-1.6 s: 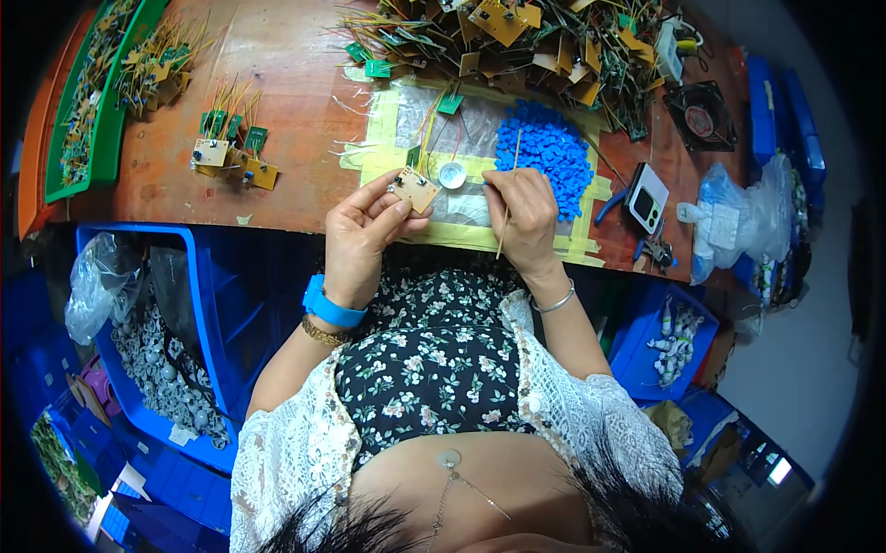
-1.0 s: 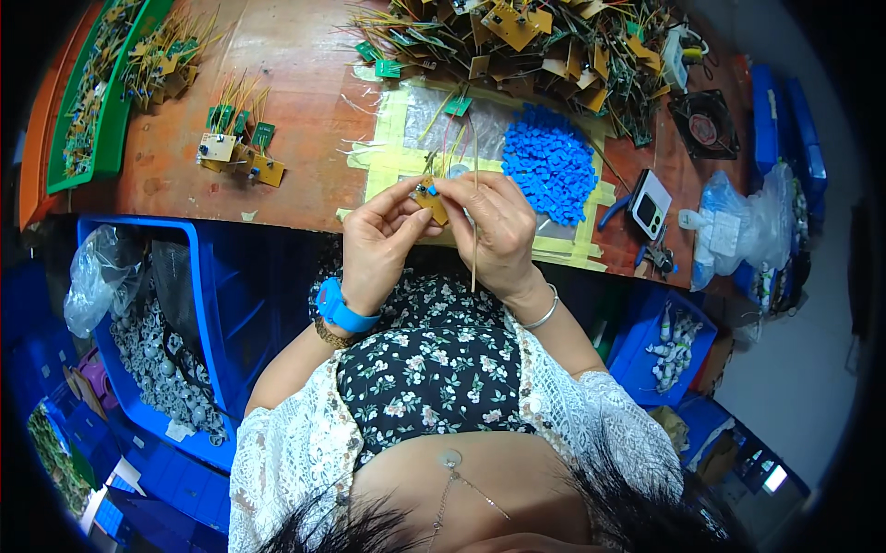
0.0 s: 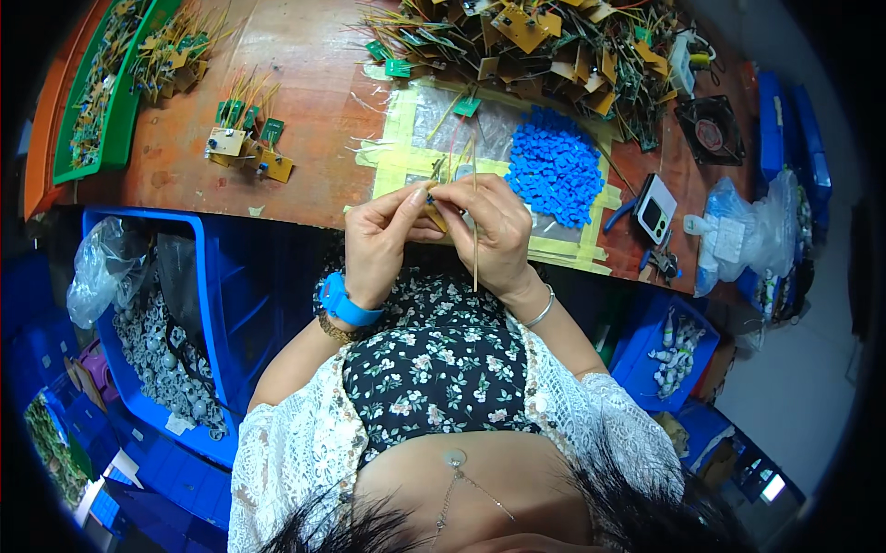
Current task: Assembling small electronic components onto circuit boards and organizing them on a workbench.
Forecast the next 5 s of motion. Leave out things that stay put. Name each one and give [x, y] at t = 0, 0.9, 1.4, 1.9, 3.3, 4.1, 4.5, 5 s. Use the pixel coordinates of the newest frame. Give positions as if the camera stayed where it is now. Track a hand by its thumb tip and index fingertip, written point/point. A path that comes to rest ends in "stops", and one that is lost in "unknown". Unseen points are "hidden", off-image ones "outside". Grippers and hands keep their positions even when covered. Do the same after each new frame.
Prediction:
thin wooden stick: [475, 217] [506, 207] [525, 210] [528, 226] [484, 240] [517, 193] [479, 223] [486, 221]
tan circuit board with wires: [435, 210] [281, 166] stops
tan circuit board with wires: hidden hidden [392, 123] [394, 175] [434, 189] [440, 190] [447, 191] [447, 198]
left hand: [425, 198]/[437, 183] [358, 124]/[344, 106] [383, 123]/[381, 102] [377, 171]/[383, 143] [426, 205]/[423, 166] [434, 205]/[432, 167] [444, 209]/[443, 172] [447, 212]/[448, 177]
right hand: [445, 205]/[445, 191] [475, 192]/[474, 170] [496, 200]/[496, 177] [523, 190]/[490, 198] [472, 226]/[462, 215] [510, 182]/[509, 168] [465, 213]/[458, 191] [460, 202]/[459, 180]

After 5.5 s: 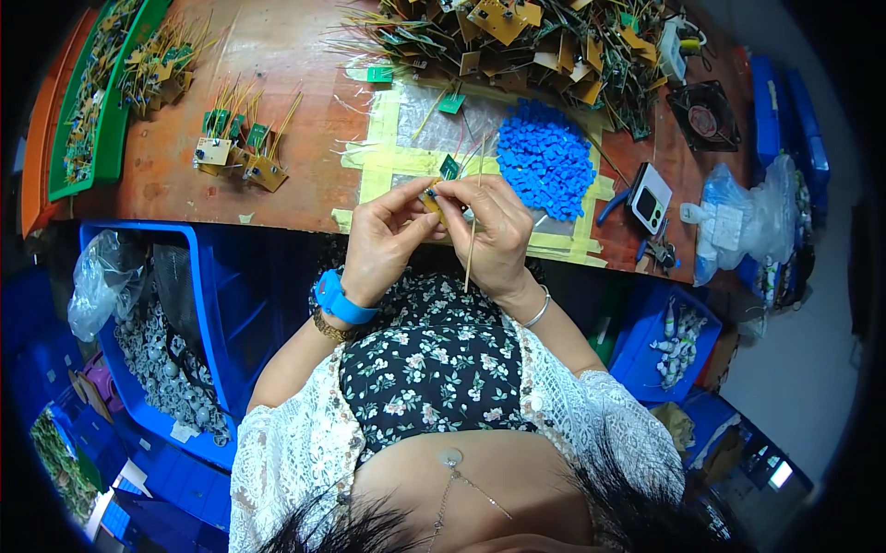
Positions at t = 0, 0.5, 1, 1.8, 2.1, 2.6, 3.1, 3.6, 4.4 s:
thin wooden stick: [475, 216] [469, 225] [491, 216] [501, 217] [511, 210] [520, 244] [515, 229] [506, 236] [490, 248]
tan circuit board with wires: [436, 205] [407, 201] [249, 167] stops
tan circuit board with wires: hidden hidden hidden [396, 118] [370, 134] [336, 165] [350, 165] [402, 183] [419, 183]
left hand: [436, 217]/[438, 181] [386, 196]/[394, 173] [288, 165]/[277, 136] [389, 127]/[386, 108] [354, 150]/[356, 132] [352, 172]/[327, 148] [352, 167]/[349, 147] [400, 186]/[397, 159] [416, 201]/[412, 163]
right hand: [447, 198]/[449, 188] [436, 207]/[436, 193] [457, 201]/[456, 184] [468, 200]/[468, 186] [484, 192]/[480, 174] [512, 215]/[479, 174] [501, 192]/[476, 199] [508, 206]/[468, 207] [472, 219]/[460, 205]

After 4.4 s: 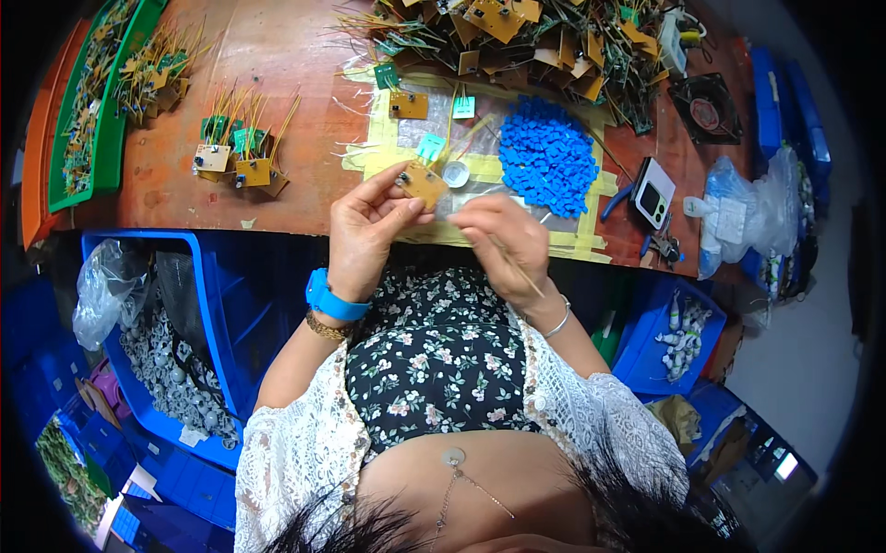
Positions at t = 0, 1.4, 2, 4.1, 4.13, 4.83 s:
thin wooden stick: [496, 249] [505, 184] [480, 214] [517, 227] [517, 227] [505, 235]
tan circuit board with wires: [422, 184] [421, 181] [438, 198] [244, 170] stops
tan circuit board with wires: [408, 106] [408, 106] [408, 106] [386, 143] [385, 148] [429, 194]
left hand: [420, 202]/[414, 164] [420, 196]/[413, 159] [435, 207]/[437, 172] [385, 136]/[377, 120] [381, 144]/[375, 125] [418, 203]/[416, 169]
right hand: [477, 220]/[464, 206] [491, 180]/[491, 162] [453, 194]/[453, 176] [507, 191]/[477, 189] [504, 188]/[477, 191] [504, 209]/[456, 214]

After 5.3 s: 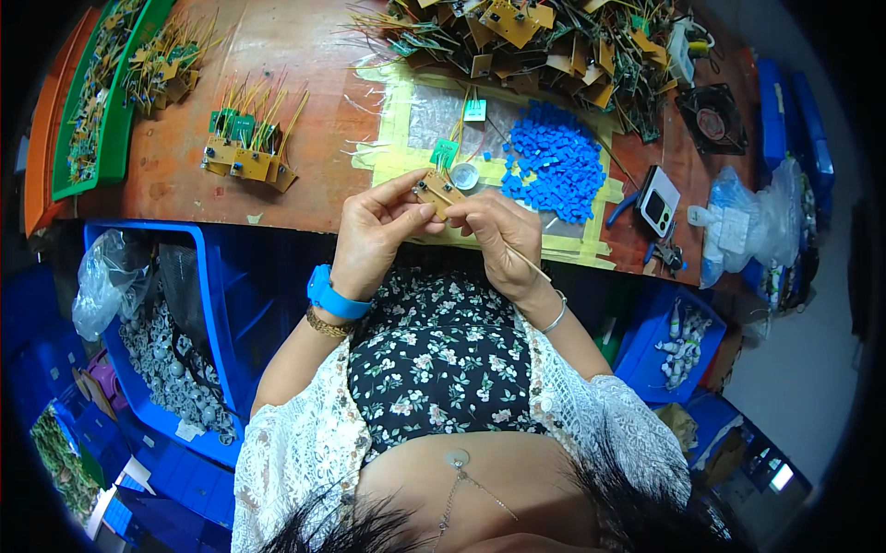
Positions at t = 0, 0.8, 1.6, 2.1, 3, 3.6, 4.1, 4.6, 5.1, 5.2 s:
thin wooden stick: [487, 232] [512, 182] [487, 214] [486, 217] [520, 214] [542, 221] [523, 225] [528, 249] [522, 228] [522, 227]
tan circuit board with wires: [438, 195] [430, 194] [444, 205] [444, 211] [229, 160] stops
tan circuit board with wires: hidden hidden hidden hidden hidden [403, 100] [399, 106] [397, 129] [405, 176] [405, 176]
left hand: [431, 207]/[431, 172] [425, 203]/[422, 166] [439, 213]/[444, 181] [441, 214]/[448, 183] [244, 140]/[224, 118] [385, 136]/[392, 115] [398, 117]/[390, 103] [400, 138]/[386, 117] [395, 170]/[398, 153] [394, 172]/[398, 154]
right hand: [473, 216]/[455, 212] [488, 170]/[489, 161] [463, 203]/[462, 193] [457, 203]/[459, 193] [482, 192]/[487, 181] [508, 196]/[515, 186] [490, 205]/[493, 193] [504, 219]/[484, 185] [510, 190]/[485, 200] [506, 191]/[484, 200]

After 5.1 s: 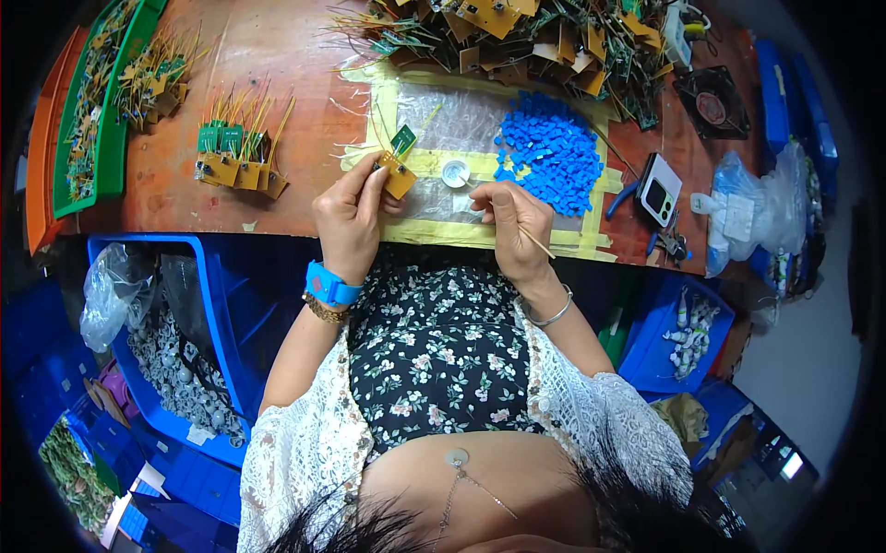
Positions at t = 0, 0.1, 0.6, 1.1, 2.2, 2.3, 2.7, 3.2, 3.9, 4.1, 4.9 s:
thin wooden stick: [516, 224] [516, 224] [487, 230] [482, 235] [469, 213] [470, 213] [476, 217] [472, 223] [306, 181] [280, 178] [220, 95]
tan circuit board with wires: [396, 177] [396, 177] [432, 193] [432, 191] [430, 196] [430, 196] [435, 201] [434, 212] [224, 179] hidden hidden
stack of blue-capped circuit boards: [239, 162] [239, 162] [239, 162] [239, 162] [239, 162] [239, 162] [239, 162] [239, 162] [231, 164] [226, 161] [176, 84]
left hand: [385, 171]/[388, 153] [384, 173]/[388, 155] [425, 206]/[420, 170] [426, 205]/[421, 169] [433, 206]/[432, 168] [433, 206]/[432, 169] [437, 210]/[437, 173] [422, 196]/[433, 178] [260, 181]/[227, 171] [256, 170]/[179, 168] [165, 71]/[133, 111]
right hand: [501, 186]/[478, 197] [497, 188]/[477, 197] [489, 211]/[451, 214] [460, 222]/[446, 212] [445, 192]/[440, 178] [445, 192]/[441, 178] [449, 196]/[447, 183] [444, 200]/[438, 189] [301, 203]/[277, 160] [280, 192]/[256, 151] [221, 92]/[198, 66]

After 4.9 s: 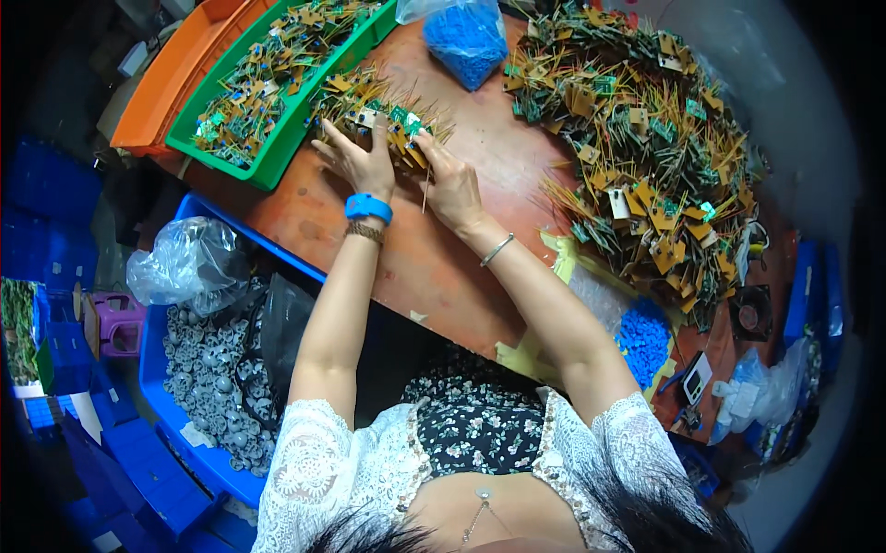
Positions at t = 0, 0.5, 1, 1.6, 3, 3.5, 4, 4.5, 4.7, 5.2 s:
thin wooden stick: [426, 177] [432, 140] [485, 153] hidden hidden [578, 302] [586, 299] [608, 357] [616, 379] [630, 428]
stack of blue-capped circuit boards: [392, 135] [400, 104] [423, 112] stops
tangled bunch of wired circuit boards: hidden hidden [567, 94] [573, 94] [546, 198] [561, 218] [578, 239] [556, 238] [572, 254] [572, 254]
tan circuit board with wires: hidden hidden hidden hidden [555, 124] [555, 124] [555, 124] [476, 106] [447, 198] [522, 364]
left hand: [390, 117]/[327, 120] [387, 85]/[341, 93] [461, 138]/[424, 109] [535, 62]/[519, 67] [519, 166]/[525, 158] [548, 182]/[525, 162] [521, 125]/[509, 107] [484, 101]/[478, 86] [429, 183]/[426, 162] [497, 345]/[505, 323]
right hand: [425, 173]/[422, 137] [428, 138]/[423, 105] [476, 156]/[492, 109] [588, 129]/[611, 86] [556, 246]/[586, 186] [558, 266]/[595, 216] [556, 269]/[588, 219] [551, 249]/[566, 206] [646, 298]/[646, 256] [646, 406]/[617, 375]

